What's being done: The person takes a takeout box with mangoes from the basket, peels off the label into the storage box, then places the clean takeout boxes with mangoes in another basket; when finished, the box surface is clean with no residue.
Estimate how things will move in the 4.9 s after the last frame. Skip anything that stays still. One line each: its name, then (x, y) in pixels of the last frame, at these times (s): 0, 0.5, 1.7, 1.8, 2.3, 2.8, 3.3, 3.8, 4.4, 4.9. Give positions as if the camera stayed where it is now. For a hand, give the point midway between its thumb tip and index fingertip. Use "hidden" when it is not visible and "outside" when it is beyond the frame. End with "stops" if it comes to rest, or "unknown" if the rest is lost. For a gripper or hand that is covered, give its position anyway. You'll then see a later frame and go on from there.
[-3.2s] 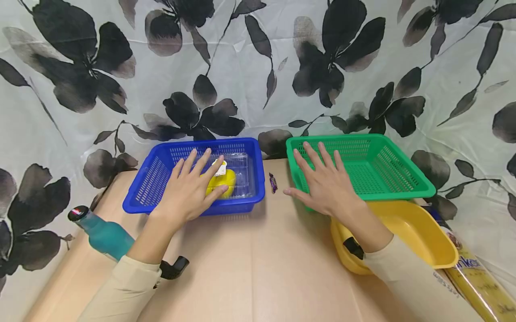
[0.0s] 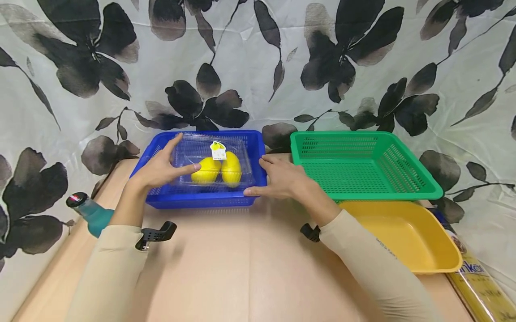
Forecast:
clear plastic takeout box with two mangoes: (212, 163) (211, 155) (247, 166) (251, 170) (267, 195) (278, 214) (277, 234) (273, 237) (271, 246) (270, 247)
white and yellow sticker label: (218, 150) (218, 144) (256, 154) (259, 159) (274, 181) (282, 201) (281, 219) (276, 225) (276, 233) (274, 230)
left hand: (188, 149) (183, 143) (203, 156) (206, 160) (220, 187) (227, 214) (223, 234) (225, 239) (228, 247) (230, 244)
right hand: (251, 175) (259, 174) (308, 182) (311, 186) (324, 207) (329, 216) (329, 234) (321, 239) (320, 249) (315, 243)

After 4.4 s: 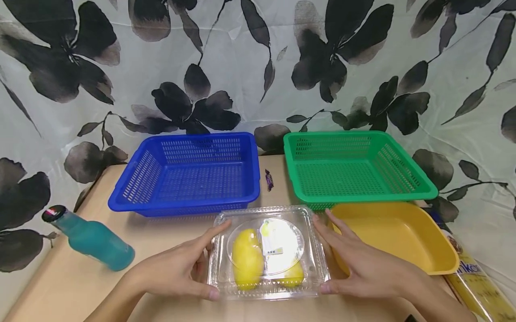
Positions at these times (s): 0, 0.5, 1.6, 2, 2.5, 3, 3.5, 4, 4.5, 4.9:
white and yellow sticker label: (272, 239) (270, 236) (270, 236) (269, 237) (267, 234) (267, 230) (266, 227) (271, 232) (299, 227) (327, 218)
left hand: (223, 256) (224, 252) (237, 256) stops
right hand: (317, 253) (312, 247) (266, 239) (269, 249) (271, 248) (271, 237) (269, 230) (277, 229) (307, 225) (333, 218)

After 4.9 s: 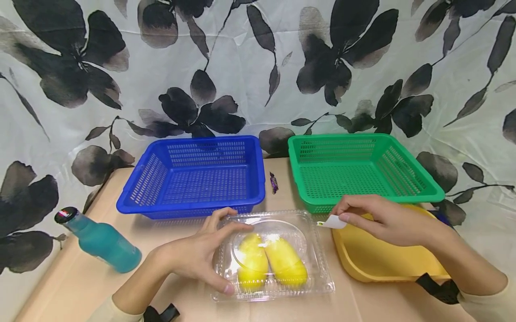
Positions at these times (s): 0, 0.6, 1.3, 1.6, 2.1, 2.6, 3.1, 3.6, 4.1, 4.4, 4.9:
white and yellow sticker label: (332, 223) (353, 224) (381, 226) (385, 231) (382, 238) (378, 244) (382, 239) stops
right hand: (338, 222) (363, 225) (387, 226) (389, 233) (384, 239) (382, 245) (370, 239) (342, 232) (316, 240) (310, 247) (308, 257)

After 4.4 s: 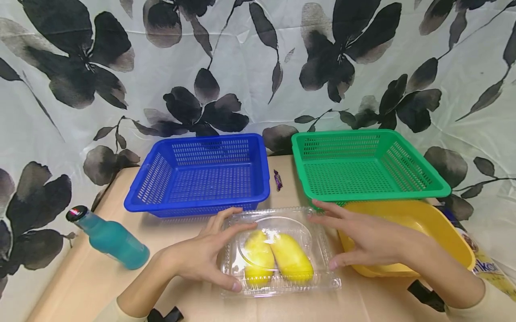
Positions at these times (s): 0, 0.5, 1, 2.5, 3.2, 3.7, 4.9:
clear plastic takeout box with two mangoes: (278, 251) (277, 251) (275, 251) (323, 197) (343, 164) (352, 154) (350, 174)
left hand: (248, 256) (245, 257) (240, 261) (280, 220) (303, 175) (316, 165) (321, 172)
right hand: (315, 242) (313, 252) (311, 252) (368, 210) (384, 175) (390, 160) (381, 175)

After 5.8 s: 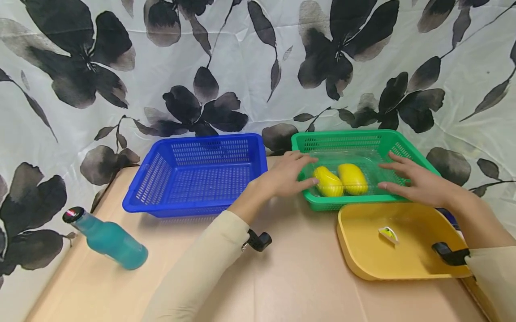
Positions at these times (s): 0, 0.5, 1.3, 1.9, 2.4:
left hand: (317, 171) (287, 179) (239, 179) (225, 176) (225, 173)
right hand: (380, 178) (366, 180) (333, 172) (311, 172) unknown

